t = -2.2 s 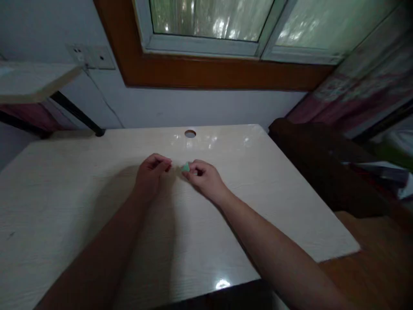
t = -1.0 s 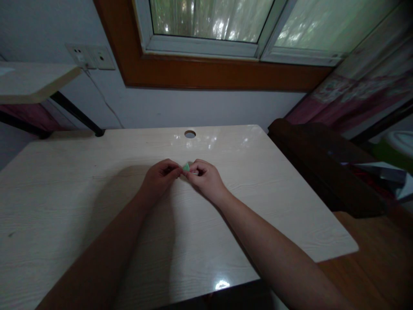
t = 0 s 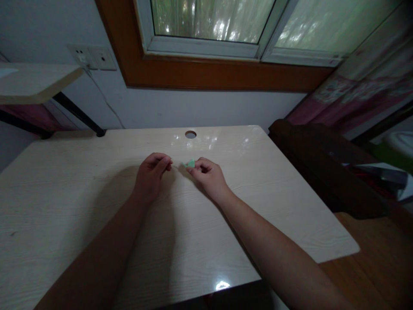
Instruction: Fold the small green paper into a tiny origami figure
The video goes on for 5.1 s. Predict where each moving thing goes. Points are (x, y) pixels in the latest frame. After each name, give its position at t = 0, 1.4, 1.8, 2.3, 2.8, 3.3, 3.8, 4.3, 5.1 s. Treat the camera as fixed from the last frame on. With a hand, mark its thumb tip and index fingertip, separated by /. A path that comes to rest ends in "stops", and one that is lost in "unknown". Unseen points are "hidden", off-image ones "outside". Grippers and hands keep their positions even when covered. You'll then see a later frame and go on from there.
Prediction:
small green paper: (190, 164) (186, 167) (189, 163) (183, 164) (182, 163) (182, 165) (177, 164) (178, 166) (183, 163)
left hand: (169, 160)/(169, 162) (181, 168)/(180, 173) (183, 168)/(181, 168) (179, 166)/(178, 167) (184, 169)/(183, 170) (186, 172)/(186, 172) (184, 169)/(182, 172) (186, 171)/(183, 174) (181, 167)/(182, 172)
right hand: (188, 169)/(191, 172) (184, 173)/(185, 175) (187, 168)/(187, 170) (185, 170)/(184, 169) (187, 168)/(186, 169) (191, 166)/(190, 169) (194, 162)/(190, 165) (191, 167)/(190, 170) (190, 167)/(191, 169)

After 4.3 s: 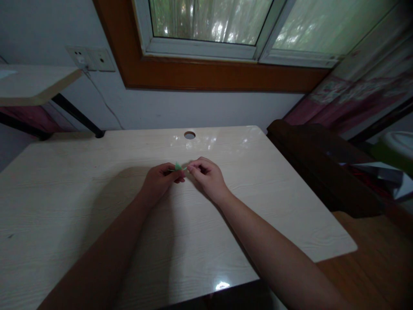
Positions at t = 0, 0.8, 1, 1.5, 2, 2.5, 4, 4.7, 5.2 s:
left hand: (185, 171)/(182, 175) (180, 167)/(181, 172) (179, 168)/(179, 172) (180, 169)/(179, 173) (183, 171)/(183, 164) (183, 171)/(182, 171) (181, 174)/(180, 177) (183, 172)/(181, 172) (182, 175)/(182, 176)
right hand: (190, 168)/(189, 170) (189, 167)/(190, 170) (189, 169)/(190, 163) (186, 173)/(184, 172) (188, 170)/(189, 169) (189, 168)/(189, 168) (187, 176)/(185, 175) stops

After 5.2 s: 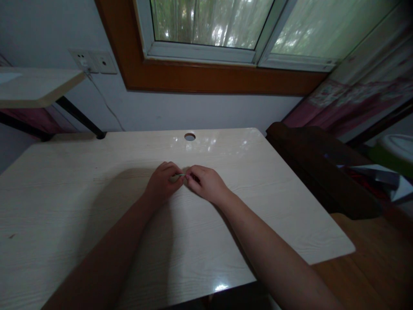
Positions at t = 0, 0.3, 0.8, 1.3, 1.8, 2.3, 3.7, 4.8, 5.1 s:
left hand: (182, 177)/(182, 177) (182, 177)/(182, 178) (180, 175)/(179, 177) (181, 174)/(182, 174) (180, 174)/(181, 174) (180, 176)/(181, 178) (180, 174)/(180, 176) (179, 171)/(179, 172) (178, 169)/(179, 170)
right hand: (189, 179)/(188, 180) (187, 179)/(188, 181) (186, 177)/(187, 178) (187, 174)/(187, 177) (188, 175)/(186, 177) (185, 177)/(187, 179) (187, 175)/(187, 178) (185, 173)/(183, 174) (191, 169)/(189, 170)

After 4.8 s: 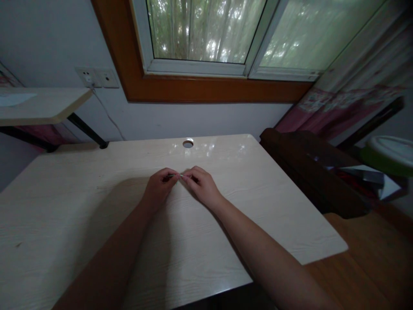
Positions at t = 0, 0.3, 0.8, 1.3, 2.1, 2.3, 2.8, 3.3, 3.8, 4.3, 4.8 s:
left hand: (178, 176)/(179, 177) (177, 175)/(178, 176) (180, 177)/(181, 180) (181, 179)/(182, 181) (179, 179)/(180, 181) (180, 179)/(180, 182) (180, 180)/(182, 182) (178, 181)/(177, 186) (179, 180)/(178, 184) (180, 181)/(180, 182) (180, 181)/(180, 186)

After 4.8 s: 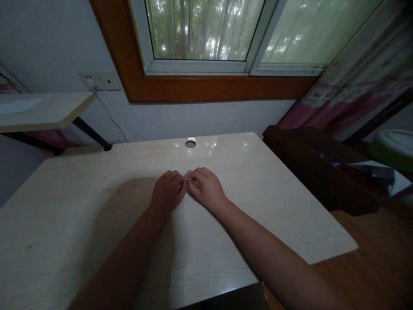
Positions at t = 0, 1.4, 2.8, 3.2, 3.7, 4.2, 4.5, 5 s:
thin toothpick: (192, 180) (200, 170) (192, 176) stops
right hand: (189, 182)/(189, 183) (196, 172)/(196, 173) (189, 180)/(188, 180) stops

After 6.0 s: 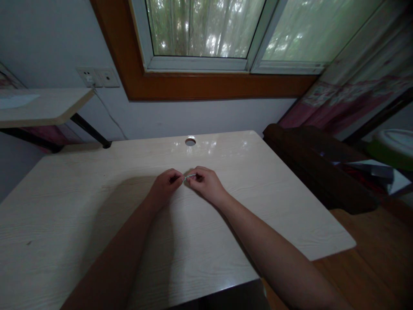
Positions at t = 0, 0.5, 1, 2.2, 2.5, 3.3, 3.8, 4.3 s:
right hand: (189, 180)/(187, 180) (190, 178)/(188, 177) (193, 172)/(192, 172) (189, 178)/(186, 178) (188, 180)/(188, 182) (189, 182)/(188, 183) (189, 181)/(187, 181) (191, 174)/(189, 176)

